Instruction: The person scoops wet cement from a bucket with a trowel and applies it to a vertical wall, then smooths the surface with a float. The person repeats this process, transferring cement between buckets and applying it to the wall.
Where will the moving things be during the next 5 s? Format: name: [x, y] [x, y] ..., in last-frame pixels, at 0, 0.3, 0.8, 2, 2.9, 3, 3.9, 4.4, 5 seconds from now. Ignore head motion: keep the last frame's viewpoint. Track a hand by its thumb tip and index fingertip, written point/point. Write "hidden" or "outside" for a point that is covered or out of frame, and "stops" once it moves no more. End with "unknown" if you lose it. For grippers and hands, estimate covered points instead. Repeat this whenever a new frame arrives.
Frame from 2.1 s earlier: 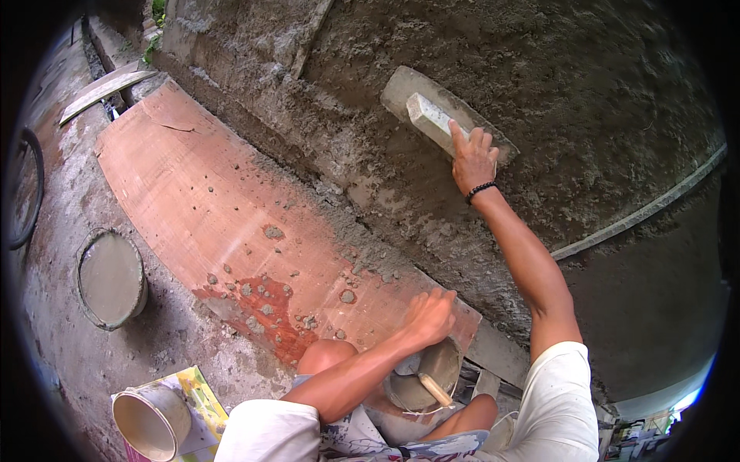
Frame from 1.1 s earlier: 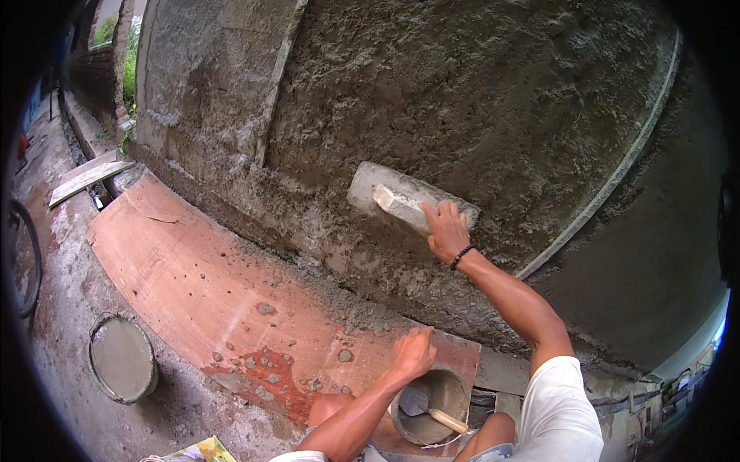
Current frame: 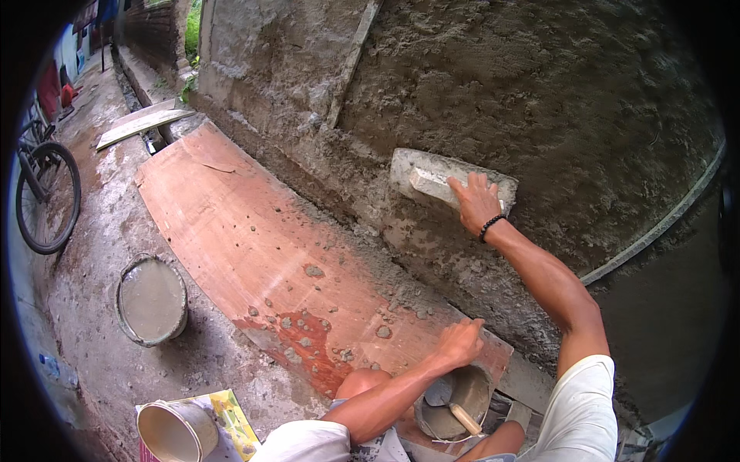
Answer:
wooden plastering float: [449, 184] [551, 43] [434, 111] [465, 144] [627, 51] [621, 54] [618, 139] [470, 218] [498, 187]
left hand: [474, 339]/[476, 319] [478, 342]/[480, 322] [477, 341]/[479, 322] [477, 342]/[480, 321] [465, 340]/[467, 322] [465, 341]/[467, 324] [484, 399]/[494, 382] [479, 390]/[485, 374] [482, 383]/[487, 372]
right hand: [471, 195]/[455, 173] [552, 37]/[558, 5] [444, 134]/[433, 111] [484, 163]/[469, 143] [625, 60]/[644, 39] [622, 66]/[638, 40] [626, 127]/[633, 92] [486, 231]/[472, 211] [514, 217]/[506, 189]

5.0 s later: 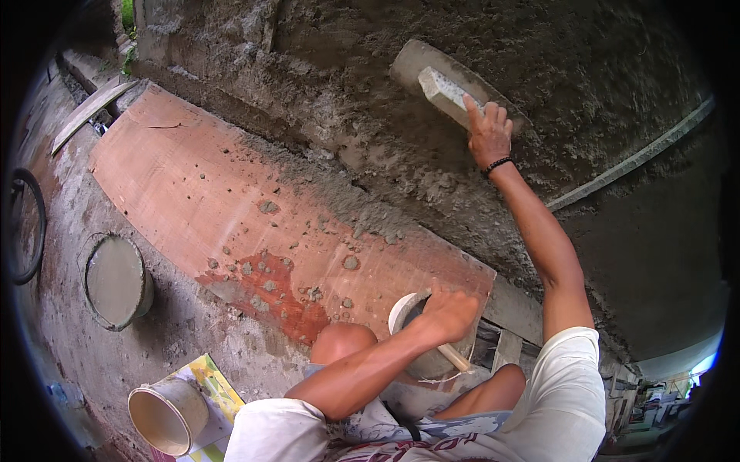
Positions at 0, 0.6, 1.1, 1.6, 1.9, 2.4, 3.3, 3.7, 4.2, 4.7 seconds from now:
wooden plastering float: [456, 91] [625, 5] [423, 33] outside outside outside [345, 18] outside [348, 37] [350, 56]
left hand: [460, 311]/[465, 298] [454, 322]/[461, 305] [455, 313]/[461, 300] [457, 306]/[459, 300] [454, 300]/[455, 295] [448, 292]/[449, 289] [440, 279]/[444, 272] [437, 278]/[440, 274] [445, 287]/[448, 280] [441, 288]/[447, 278]

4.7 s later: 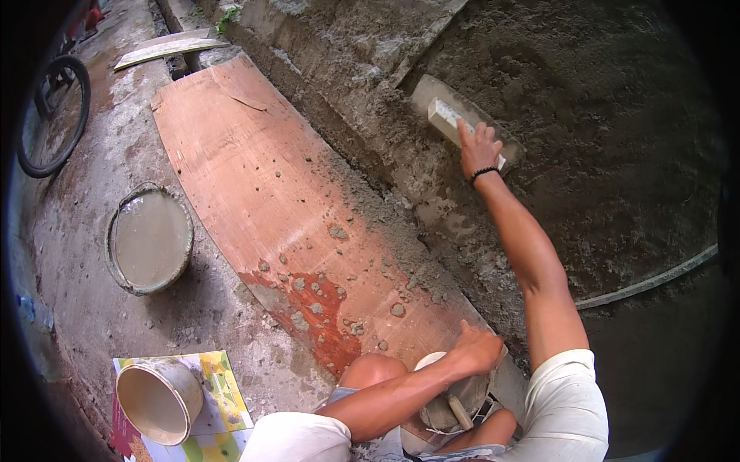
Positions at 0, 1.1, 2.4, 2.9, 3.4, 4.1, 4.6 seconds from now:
wooden plastering float: [462, 122] [518, 127] [481, 160] [646, 107] [494, 240] [528, 217] [694, 176]
left hand: [485, 353]/[488, 344] [466, 336]/[469, 319] [457, 319]/[458, 305] [471, 338]/[473, 325] [487, 376]/[493, 359] [482, 374]/[487, 358] [481, 365]/[484, 349]
right hand: [469, 140]/[462, 116] [533, 140]/[523, 114] [490, 170]/[481, 148] [647, 103]/[659, 83] [506, 256]/[501, 232] [531, 234]/[529, 214] [683, 184]/[700, 181]

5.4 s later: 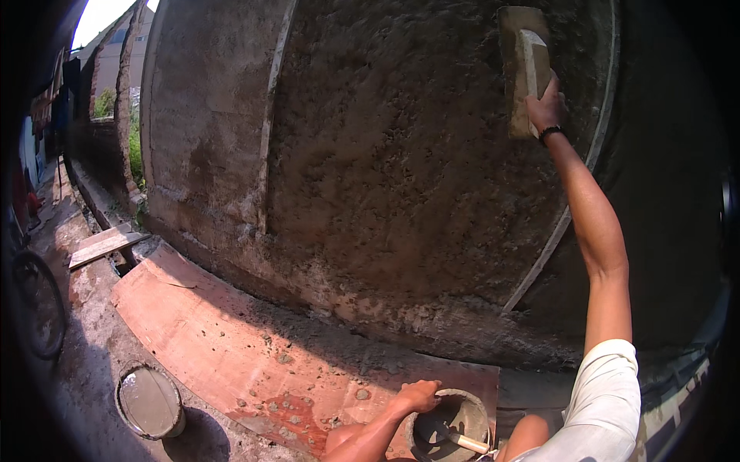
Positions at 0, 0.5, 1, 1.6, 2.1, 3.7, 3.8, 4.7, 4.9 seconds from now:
wooden plastering float: [527, 72] [492, 52] [415, 279] [432, 310] [404, 348] [359, 182] [360, 145] [332, 57] [382, 41]
left hand: [443, 399]/[443, 384] [417, 388]/[417, 373] [439, 402]/[440, 384] [475, 397]/[473, 376] [418, 343]/[423, 352] [337, 166]/[332, 190] [338, 129]/[332, 154] [327, 45]/[305, 66] [388, 36]/[368, 51]
right hand: [533, 98]/[551, 71] [499, 67]/[508, 43] [431, 285]/[415, 274] [457, 330]/[456, 304] [427, 367]/[423, 352] unknown

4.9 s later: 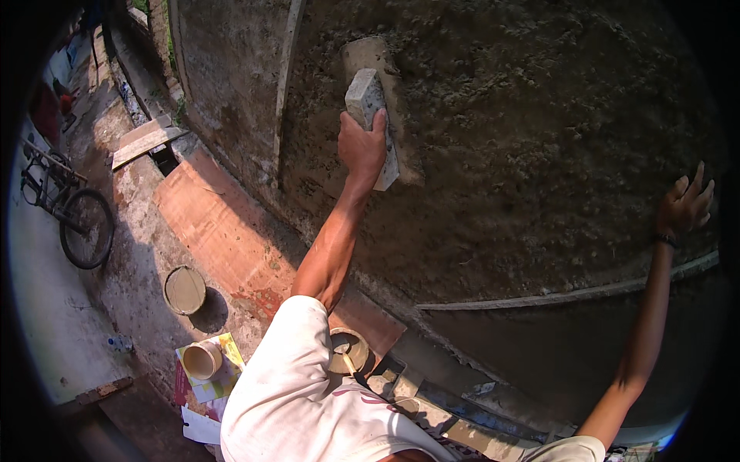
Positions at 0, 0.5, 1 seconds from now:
wooden plastering float: [377, 113] [352, 129] [421, 143]
left hand: [384, 113]/[358, 120] [356, 132]/[332, 137] [424, 167]/[397, 157]

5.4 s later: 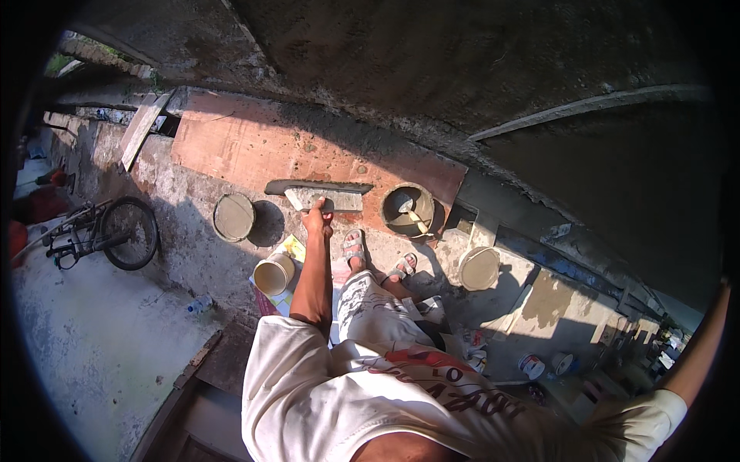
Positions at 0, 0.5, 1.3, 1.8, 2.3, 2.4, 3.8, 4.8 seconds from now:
wooden plastering float: [320, 195] [305, 242] [329, 239] [295, 236] [301, 219] [304, 224] [379, 160] [441, 170]
left hand: [320, 196]/[313, 201] [311, 245]/[299, 248] [326, 240]/[323, 243] [282, 239]/[288, 238] [289, 218]/[292, 221] [294, 222]/[293, 227] [379, 163]/[380, 165] [378, 186]/[374, 182]

